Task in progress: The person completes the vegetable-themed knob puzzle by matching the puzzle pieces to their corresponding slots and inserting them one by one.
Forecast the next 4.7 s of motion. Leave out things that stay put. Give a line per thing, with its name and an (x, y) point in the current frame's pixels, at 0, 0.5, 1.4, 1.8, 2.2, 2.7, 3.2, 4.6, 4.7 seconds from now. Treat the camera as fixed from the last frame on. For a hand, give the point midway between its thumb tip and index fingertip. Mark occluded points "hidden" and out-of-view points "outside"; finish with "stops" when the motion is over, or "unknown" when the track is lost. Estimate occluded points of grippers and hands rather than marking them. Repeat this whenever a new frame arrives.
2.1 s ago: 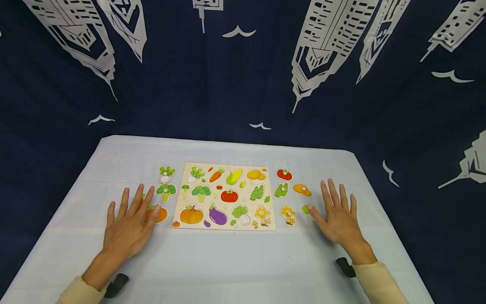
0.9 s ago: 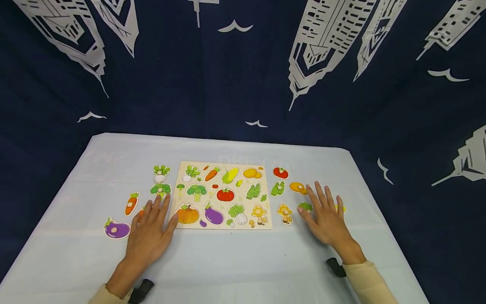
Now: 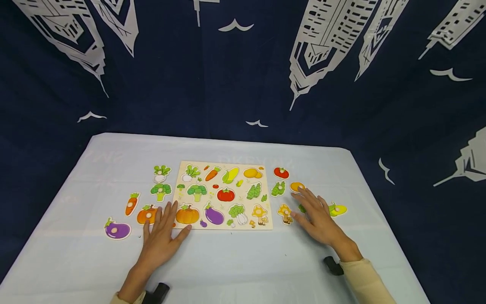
yellow mushroom puzzle piece: (286, 214) (286, 214) (286, 214) (286, 214) (286, 213) (284, 213) (281, 212) (261, 214) (261, 214)
right hand: (296, 205) (290, 211) (289, 215) (289, 215) (291, 214) (287, 214) (284, 214) (265, 216) (265, 216)

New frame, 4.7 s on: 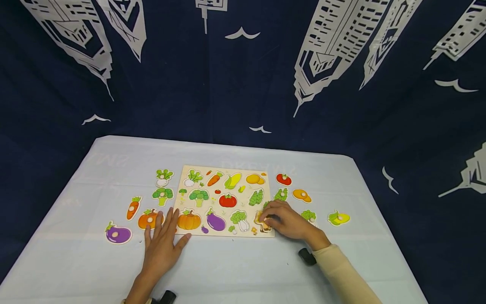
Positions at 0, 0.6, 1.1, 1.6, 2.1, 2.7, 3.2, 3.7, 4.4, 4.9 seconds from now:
right hand: (267, 223) (264, 224) (264, 224) (264, 219) (278, 217) (297, 215) (308, 219) (313, 220) (316, 223) (316, 224)

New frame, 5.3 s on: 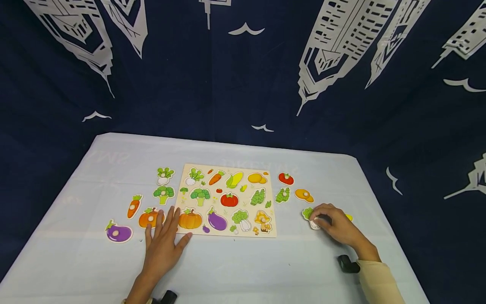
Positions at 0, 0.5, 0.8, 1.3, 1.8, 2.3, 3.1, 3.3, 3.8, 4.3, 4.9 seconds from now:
green and white cabbage puzzle piece: (311, 219) (305, 215) (298, 216) (288, 216) (277, 216) (265, 216) (249, 218) (246, 218) (241, 220) stops
right hand: (317, 222) (310, 218) (303, 219) (293, 220) (281, 219) (269, 219) (255, 221) (251, 220) (247, 224) stops

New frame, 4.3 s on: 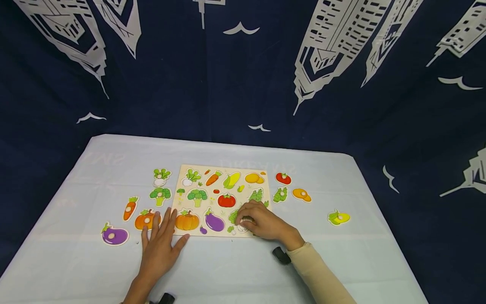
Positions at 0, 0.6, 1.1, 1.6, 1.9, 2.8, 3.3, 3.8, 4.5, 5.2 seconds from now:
green pea pod puzzle piece: (280, 194) (280, 194) (280, 194) (280, 194) (280, 194) (280, 194) (280, 195) (279, 195) (271, 194) (261, 195)
right hand: (244, 225) (244, 222) (255, 211) (269, 200) (275, 200) (285, 196) (286, 196) (284, 196) (278, 195) (267, 196)

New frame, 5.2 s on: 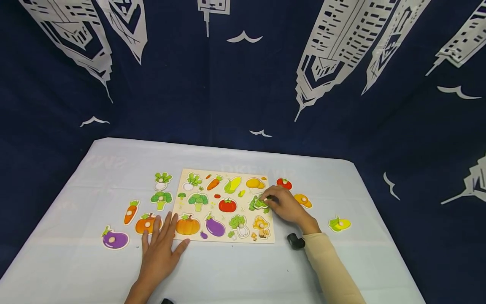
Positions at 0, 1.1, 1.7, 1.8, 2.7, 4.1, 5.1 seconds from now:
right hand: (268, 201) (260, 203) (260, 203) (260, 203) (276, 199) (307, 200) (307, 201)

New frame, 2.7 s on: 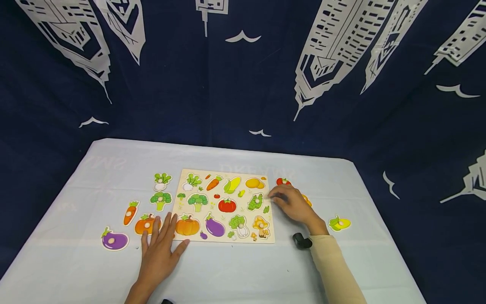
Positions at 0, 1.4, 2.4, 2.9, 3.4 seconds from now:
orange-brown potato puzzle piece: (305, 200) (305, 200) (303, 200) (300, 197) (293, 193)
right hand: (275, 198) (306, 200) (307, 201) (305, 197) (298, 193)

